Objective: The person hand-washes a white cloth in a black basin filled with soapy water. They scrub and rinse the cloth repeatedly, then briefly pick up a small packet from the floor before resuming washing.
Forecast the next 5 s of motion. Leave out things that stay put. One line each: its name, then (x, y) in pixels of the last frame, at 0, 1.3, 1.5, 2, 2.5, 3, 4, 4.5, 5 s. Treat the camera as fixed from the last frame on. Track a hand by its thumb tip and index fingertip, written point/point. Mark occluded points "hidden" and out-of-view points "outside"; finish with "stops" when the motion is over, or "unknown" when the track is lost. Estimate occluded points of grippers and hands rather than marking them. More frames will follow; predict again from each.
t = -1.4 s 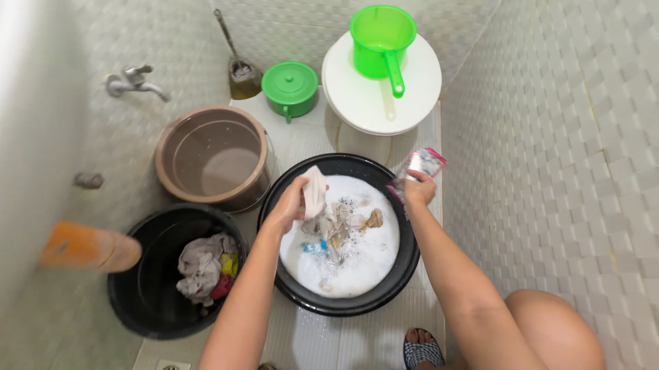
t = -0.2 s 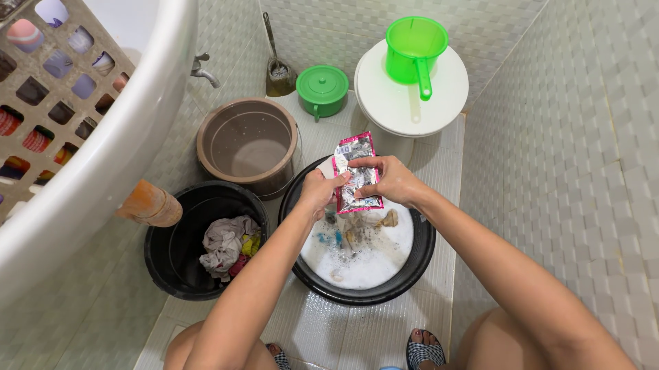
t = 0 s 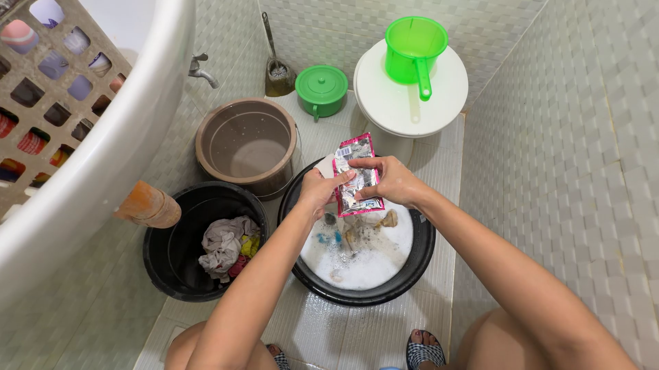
white cloth: (325, 166) (318, 153) (316, 152) (334, 175) (346, 208) (343, 207) (341, 242) (342, 191) (354, 186)
pink and silver detergent packet: (357, 175) (349, 180) (348, 182) (384, 174) (461, 202) (451, 220) (455, 227) stops
left hand: (349, 173)/(343, 168) (342, 159)/(331, 156) (339, 157)/(329, 154) (316, 145)/(336, 159) (337, 186)/(346, 201) (334, 186)/(339, 199) (330, 248)/(329, 249) (347, 172)/(354, 177) (348, 155)/(355, 159)
right hand: (357, 199)/(350, 166) (354, 207)/(344, 170) (351, 207)/(342, 172) (387, 177)/(381, 172) (454, 207)/(455, 198) (453, 229)/(459, 224) (353, 234)/(351, 237) (340, 180)/(341, 178) (353, 146)/(347, 145)

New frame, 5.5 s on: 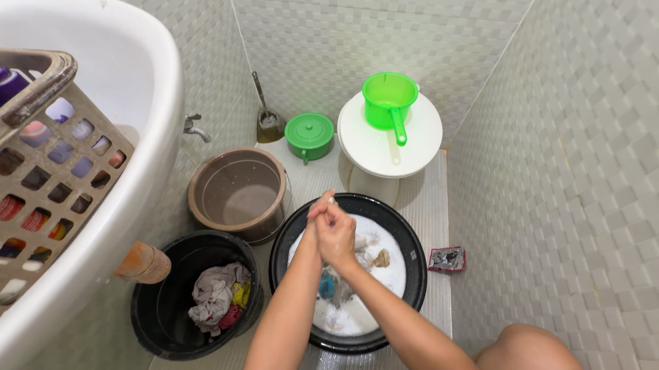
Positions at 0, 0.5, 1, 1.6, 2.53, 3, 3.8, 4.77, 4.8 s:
white cloth: (329, 209) (340, 224) (356, 205) (337, 226) (330, 225) (332, 214) (320, 214) (323, 220) (326, 216)
left hand: (337, 193)/(341, 199) (336, 198)/(345, 204) (333, 213)/(334, 219) (335, 202)/(341, 211) (335, 189)/(340, 203) (328, 188)/(333, 182) (323, 191)/(325, 204) (327, 195)/(329, 208) (328, 195)/(328, 209)
right hand: (329, 200)/(322, 202) (337, 189)/(340, 187) (389, 176)/(373, 182) (329, 191)/(339, 198) (331, 192)/(338, 200) (354, 195)/(337, 198) (304, 211)/(314, 222) (324, 192)/(327, 210) (320, 196)/(323, 213)

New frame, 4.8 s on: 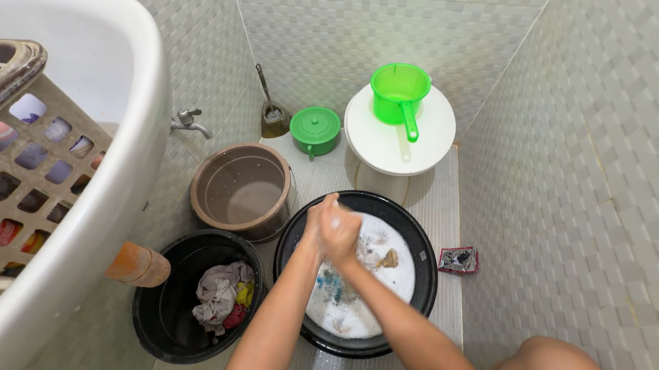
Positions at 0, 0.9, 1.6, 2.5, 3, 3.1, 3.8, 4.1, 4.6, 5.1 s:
white cloth: (334, 218) (336, 207) (313, 235) (330, 223) (332, 217) (324, 216) (347, 192) (317, 207) (333, 214) (325, 194)
left hand: (336, 194)/(335, 209) (290, 203)/(286, 177) (310, 198)/(329, 205) (330, 198)/(333, 206) (328, 198)/(335, 206) (330, 191)/(327, 207) (329, 198)/(335, 194) (323, 184)/(334, 190) (330, 189)/(341, 198) (323, 201)/(323, 162)
right hand: (327, 198)/(331, 217) (364, 200)/(362, 177) (310, 262)/(307, 250) (327, 201)/(333, 221) (332, 186)/(336, 206) (320, 197)/(328, 216) (369, 154)/(364, 158) (298, 216)/(314, 225) (333, 179)/(332, 195) (320, 201)/(332, 162)

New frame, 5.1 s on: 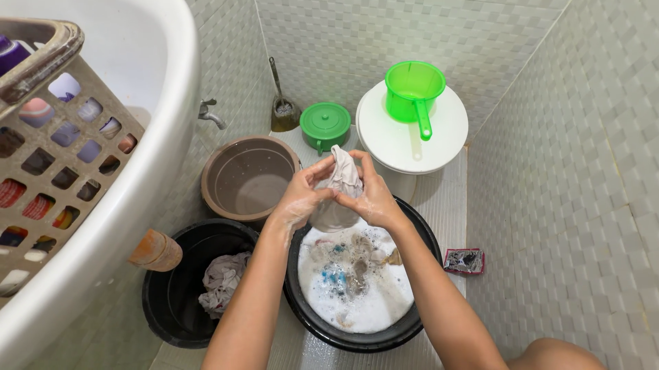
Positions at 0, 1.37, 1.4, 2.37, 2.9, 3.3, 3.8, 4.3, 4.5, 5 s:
white cloth: (340, 187) (340, 191) (341, 189) (357, 211) (351, 223) (347, 224) (357, 239) (352, 282) (362, 287) (348, 231)
left hand: (337, 194)/(337, 155) (310, 193)/(319, 181) (307, 196)/(315, 182) (297, 194)/(314, 189) (351, 197)/(350, 211) (346, 199)/(352, 209) (350, 217)/(360, 226) (347, 285)/(337, 279) (344, 292)/(340, 292) (342, 223)/(349, 211)
right hand: (335, 193)/(348, 155) (366, 170)/(372, 162) (371, 168)/(374, 158) (422, 169)/(397, 166) (343, 219)/(347, 227) (333, 220)/(340, 241) (362, 209)/(368, 229) (359, 280)/(359, 268) (388, 261)/(379, 260) (334, 238)/(339, 249)

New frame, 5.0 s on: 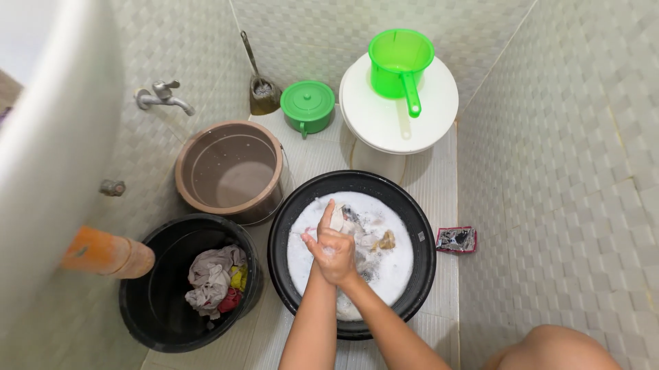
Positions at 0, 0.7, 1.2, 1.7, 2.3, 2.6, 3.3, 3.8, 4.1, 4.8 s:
white cloth: (336, 222) (339, 204) (324, 204) (324, 206) (334, 209) (344, 194) (323, 201) (308, 211) (321, 193) (324, 211)
left hand: (330, 214)/(336, 200) (335, 188)/(343, 200) (297, 182)/(302, 177) (321, 192)/(330, 196) (333, 180)/(337, 191) (336, 168)/(349, 183) (311, 171)/(314, 165) (257, 155)/(262, 175) (248, 170)/(275, 160) (319, 186)/(323, 201)
right hand: (319, 232)/(326, 244) (333, 205)/(343, 219) (354, 214)/(349, 208) (310, 202)/(321, 218) (326, 198)/(327, 211) (357, 159)/(358, 178) (329, 190)/(343, 178) (355, 235)/(354, 222) (384, 204)/(366, 186) (313, 214)/(314, 227)

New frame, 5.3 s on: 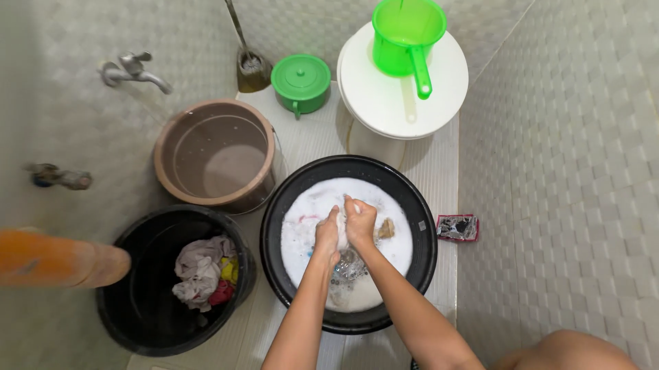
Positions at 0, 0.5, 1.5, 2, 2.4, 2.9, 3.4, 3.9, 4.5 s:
white cloth: (342, 228) (339, 260) (349, 184) (335, 199) (345, 188) (344, 174) (322, 201) (329, 209) (319, 186)
left hand: (335, 209)/(346, 215) (323, 250)/(316, 246) (333, 173)/(345, 177) (330, 172)/(338, 186) (323, 155)/(343, 164) (332, 199)/(325, 186) (334, 157)/(334, 182) (325, 166)/(336, 175) (293, 161)/(293, 161)
right hand: (347, 201)/(343, 213) (350, 255)/(355, 252) (331, 182)/(347, 183) (354, 176)/(340, 210) (367, 145)/(355, 163) (367, 133)/(354, 127) (303, 209)/(307, 220) (323, 171)/(331, 190) (381, 137)/(375, 144)

